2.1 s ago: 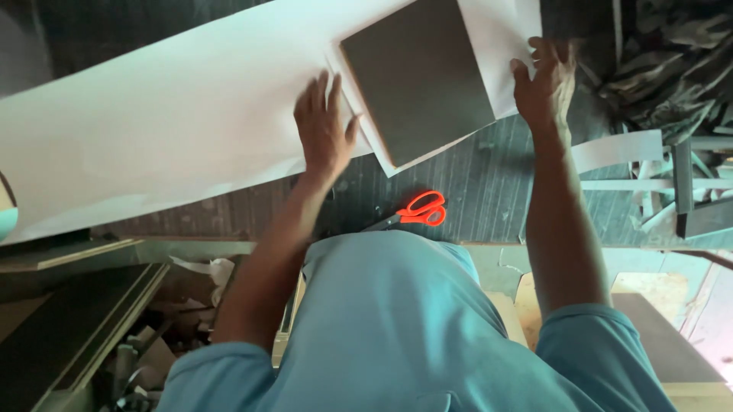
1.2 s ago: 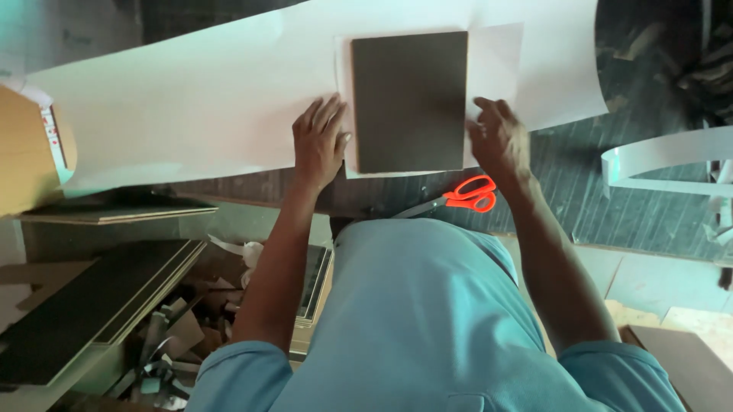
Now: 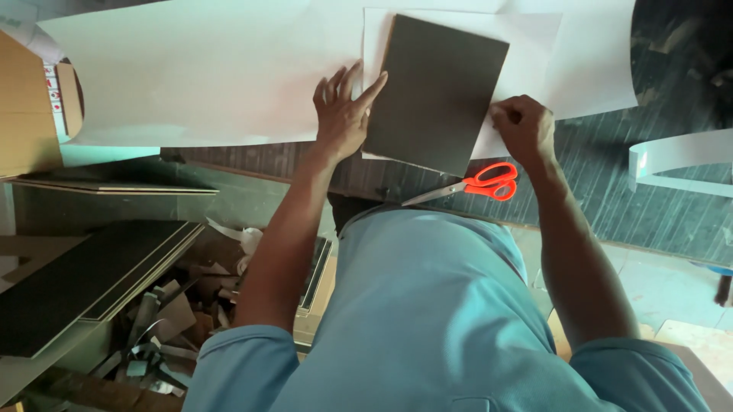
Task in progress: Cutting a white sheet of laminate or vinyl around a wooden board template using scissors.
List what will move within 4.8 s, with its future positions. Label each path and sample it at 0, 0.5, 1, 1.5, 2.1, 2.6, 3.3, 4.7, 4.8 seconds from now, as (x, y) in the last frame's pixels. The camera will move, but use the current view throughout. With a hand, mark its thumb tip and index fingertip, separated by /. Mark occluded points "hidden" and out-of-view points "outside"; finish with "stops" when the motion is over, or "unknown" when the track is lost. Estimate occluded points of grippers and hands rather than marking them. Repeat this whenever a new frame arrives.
dark wooden board template: (435, 95) (425, 104) (439, 90) (452, 88) (440, 78) (437, 64) (433, 78) (462, 86) (464, 85)
long white laminate sheet: (309, 69) (309, 69) (309, 69) (350, 66) (343, 73) (319, 75) (324, 74) (288, 33) (288, 33)
rectangular white laminate piece: (456, 86) (448, 91) (459, 86) (464, 95) (454, 85) (447, 63) (448, 71) (480, 81) (482, 78)
left hand: (365, 109)/(383, 75) (367, 181)/(367, 103) (372, 132)/(357, 85) (367, 119)/(376, 92) (357, 118)/(365, 88) (361, 134)/(362, 91) (361, 143)/(362, 101) (351, 93)/(329, 59) (370, 110)/(355, 87)
right hand: (496, 111)/(498, 106) (479, 145)/(467, 69) (471, 145)/(501, 83) (457, 160)/(486, 150) (491, 105)/(518, 70) (502, 98)/(508, 74) (504, 111)/(502, 93) (536, 142)/(532, 142) (535, 142)/(529, 142)

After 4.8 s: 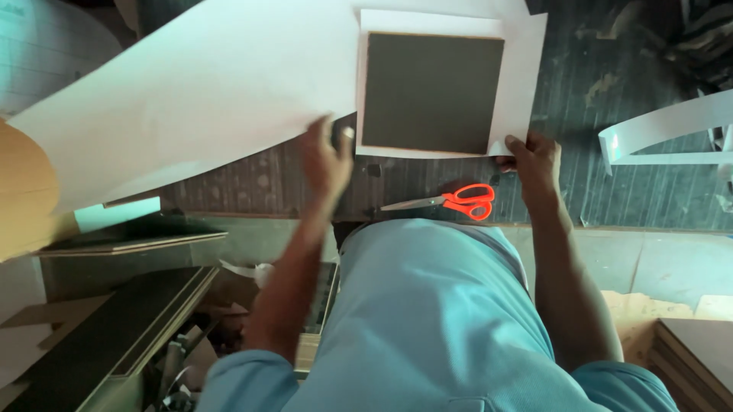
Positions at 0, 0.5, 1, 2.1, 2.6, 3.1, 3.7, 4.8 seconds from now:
dark wooden board template: (432, 94) (436, 93) (437, 99) (432, 101) (438, 101) (428, 84) (431, 87) (440, 65)
orange-handled scissors: (449, 200) (449, 200) (449, 200) (449, 200) (449, 200) (449, 200) (449, 200) (514, 215)
rectangular white laminate piece: (448, 85) (452, 89) (449, 92) (451, 97) (453, 98) (441, 78) (444, 83) (456, 70)
left hand: (345, 130)/(328, 111) (371, 132)/(358, 119) (372, 134)/(353, 117) (362, 127)/(365, 130) (369, 131)/(368, 134) (371, 132)/(389, 126) (423, 130)/(423, 121) (453, 119)/(457, 106)
right hand: (509, 138)/(504, 138) (505, 143)/(499, 145) (503, 147)/(497, 150) (503, 142)/(500, 141) (507, 141)/(504, 140) (492, 130)/(488, 130) (508, 193)/(510, 189) (517, 251)/(496, 230)

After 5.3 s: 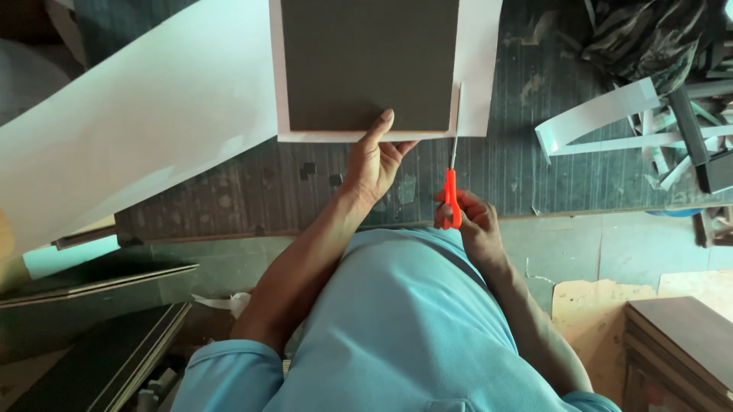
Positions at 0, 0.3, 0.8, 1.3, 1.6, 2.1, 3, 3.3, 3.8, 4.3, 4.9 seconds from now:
dark wooden board template: (369, 59) (397, 68) (419, 84) (423, 101) (409, 113) (398, 138) (335, 65) (340, 75) (363, 92) (388, 116) (400, 133)
orange-handled scissors: (451, 177) (466, 162) (484, 156) (514, 139) (565, 122) (497, 120) (455, 186) (451, 179) (454, 176) (466, 166) (474, 153)
rectangular white laminate piece: (385, 62) (411, 71) (433, 86) (426, 97) (413, 107) (405, 132) (338, 65) (345, 75) (367, 89) (393, 111) (404, 128)
left hand: (390, 115)/(394, 104) (406, 132)/(411, 123) (414, 145)/(420, 139) (410, 160)/(413, 156) (367, 157)/(375, 149) (351, 167)/(358, 131) (290, 98)/(291, 88) (293, 104)/(296, 89) (311, 124)/(312, 115) (331, 137)/(338, 121) (344, 147)/(354, 132)
right hand: (445, 206)/(436, 201) (461, 188)/(448, 186) (473, 178)/(463, 183) (500, 162)/(485, 157) (547, 148)/(529, 135) (474, 151)/(477, 142) (466, 223)/(440, 205) (456, 218)/(438, 203) (454, 212)/(435, 199) (467, 200)/(452, 202) (470, 182)/(461, 187)

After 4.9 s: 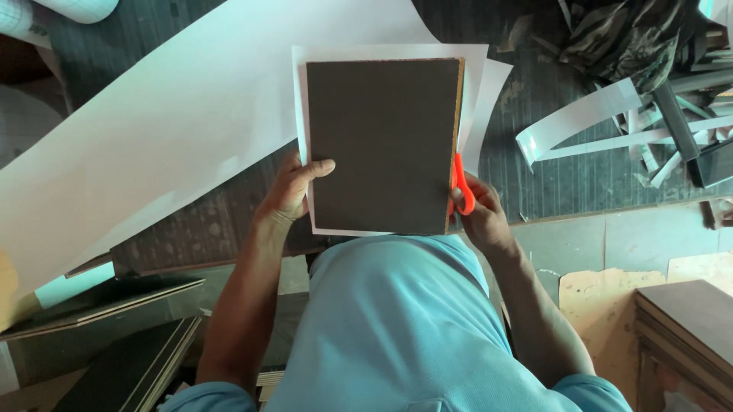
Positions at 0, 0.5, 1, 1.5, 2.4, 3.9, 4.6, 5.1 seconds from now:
dark wooden board template: (383, 147) (387, 156) (300, 109) (321, 119) (388, 170) (363, 112) (210, 174) (205, 177)
orange-handled scissors: (458, 160) (469, 150) (421, 206) (414, 191) stops
long white laminate sheet: (189, 117) (189, 117) (189, 117) (189, 117) (189, 117) (205, 143) (168, 175) (151, 179)
rectangular white laminate piece: (386, 141) (386, 150) (297, 105) (318, 114) (459, 105) hidden hidden hidden
wide white offcut strip: (487, 109) (487, 109) (487, 109) (507, 99) (499, 89) stops
narrow white offcut strip: hidden hidden (451, 145) (500, 140) hidden (495, 107) stops
left hand: (328, 164)/(337, 149) (338, 170)/(346, 155) (263, 158)/(261, 124) (279, 168)/(268, 135) (338, 171)/(358, 156) (284, 189)/(276, 171) (188, 232)/(160, 209) (184, 235)/(172, 220)
right hand: (456, 190)/(448, 195) (462, 175)/(452, 181) (436, 225)/(430, 209) (472, 163)/(491, 136) (633, 134)/(594, 122) (419, 141)/(409, 118) (261, 186)/(261, 157) (276, 197)/(258, 156)

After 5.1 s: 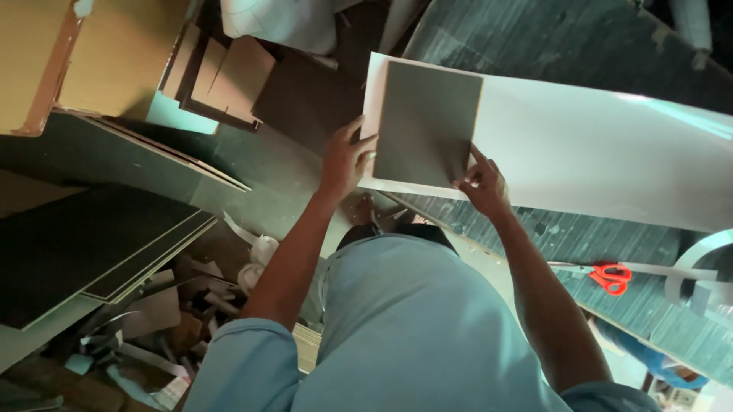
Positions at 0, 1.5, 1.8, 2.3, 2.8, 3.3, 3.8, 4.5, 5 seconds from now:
dark wooden board template: (427, 126) (417, 108) (433, 104) (448, 100) (443, 105) (436, 105) (433, 105) (420, 108) (428, 110)
orange-handled scissors: (596, 272) (630, 272) (631, 252) (614, 253) (534, 263) (498, 210) (487, 211) (477, 188) (488, 183)
long white laminate sheet: (584, 149) (649, 149) (616, 125) (604, 117) (611, 128) (636, 132) (636, 128) (619, 138) (630, 157)
left hand: (371, 154)/(377, 137) (354, 161)/(358, 164) (373, 158)/(371, 162) (391, 150)/(393, 156) (394, 154)/(391, 161) (387, 153)/(382, 158) (386, 155)/(383, 159) (424, 156)/(425, 151) (428, 155)/(429, 153)
right hand: (456, 184)/(474, 144) (635, 296)/(634, 282) (623, 273)/(642, 271) (596, 262)/(613, 271) (537, 284)/(523, 272) (502, 231)/(476, 228) (478, 228)/(469, 229) (472, 204)/(458, 207) (474, 187)/(462, 191)

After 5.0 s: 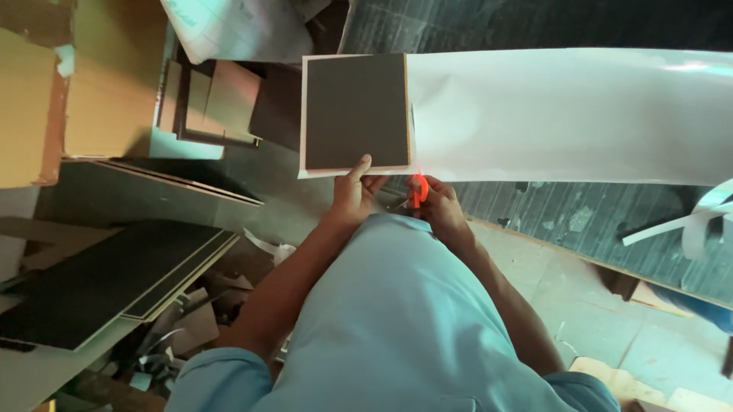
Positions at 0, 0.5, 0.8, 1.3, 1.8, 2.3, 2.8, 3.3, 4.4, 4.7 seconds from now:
dark wooden board template: (357, 112) (352, 116) (348, 118) (355, 102) (410, 95) (419, 124) (390, 140) (430, 143) (412, 122) (407, 118)
orange-handled scissors: (418, 174) (411, 119) (406, 110) (617, 208) (577, 239) stops
long white laminate sheet: (555, 114) (565, 103) (613, 132) (613, 132) (613, 132) (613, 132) (613, 132) (613, 132) (547, 108) (548, 103)
squarish white laminate piece: hidden hidden (349, 120) (356, 105) (411, 99) (433, 109) outside hidden hidden hidden
left hand: (367, 157)/(371, 153) (360, 160)/(364, 156) (355, 166)/(359, 161) (361, 160)/(358, 165) (391, 167)/(391, 166) (371, 143)/(383, 140) (349, 156)/(354, 161) (379, 148)/(393, 153) (361, 156)/(361, 126) (358, 153)/(357, 125)
right hand: (417, 179)/(408, 185) (412, 125)/(405, 143) (404, 117)/(397, 128) (593, 214)/(609, 214) (508, 163)/(505, 147) (489, 173)/(490, 164) outside (586, 158)/(581, 146) (461, 145)/(464, 111) (478, 148)/(486, 124)

